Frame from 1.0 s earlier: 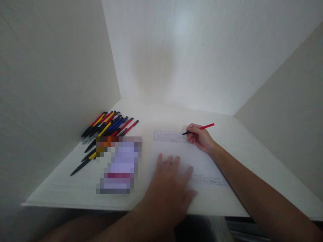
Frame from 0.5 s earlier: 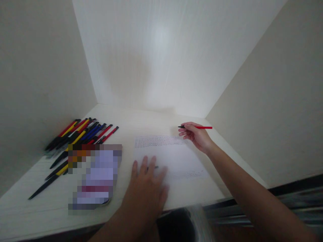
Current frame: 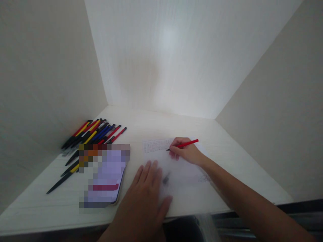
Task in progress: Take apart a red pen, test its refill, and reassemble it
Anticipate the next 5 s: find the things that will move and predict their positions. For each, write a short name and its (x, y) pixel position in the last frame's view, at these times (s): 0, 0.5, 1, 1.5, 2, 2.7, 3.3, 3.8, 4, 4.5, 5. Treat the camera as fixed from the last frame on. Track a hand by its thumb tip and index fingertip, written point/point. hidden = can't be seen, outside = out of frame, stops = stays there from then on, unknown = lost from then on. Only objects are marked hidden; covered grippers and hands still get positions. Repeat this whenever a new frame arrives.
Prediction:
red pen: (183, 145) (162, 148) (162, 147) (162, 147) (163, 147) (163, 147) (164, 147) (164, 147) (164, 147) (168, 141) (226, 172)
right hand: (170, 148)/(171, 150) (151, 151)/(152, 155) (151, 151)/(152, 154) (151, 152)/(152, 155) (151, 150)/(152, 154) (152, 150)/(153, 154) (152, 150)/(153, 154) (152, 150)/(153, 154) (152, 151)/(153, 155) (155, 143)/(157, 148) (207, 168)/(206, 173)

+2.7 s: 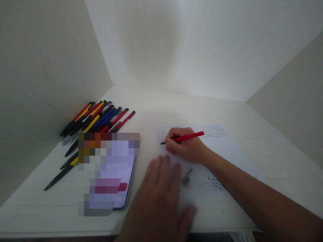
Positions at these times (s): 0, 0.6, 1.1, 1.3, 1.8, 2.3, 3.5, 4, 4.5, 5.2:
red pen: (183, 138) (184, 138) (183, 138) (183, 138) (191, 131) (287, 184) (309, 191) (214, 181) (207, 191) (248, 172)
black pen cap: (187, 176) (187, 176) (187, 176) (187, 176) (187, 176) (187, 176) (187, 176) (194, 176) (187, 194) (251, 147)
right hand: (167, 142)/(168, 146) (167, 141)/(169, 146) (167, 141)/(169, 146) (168, 142)/(169, 147) (172, 133)/(174, 139) (249, 172)/(246, 178) (287, 174)/(270, 184) (225, 192)/(219, 183) (219, 198)/(213, 188) (257, 167)/(239, 184)

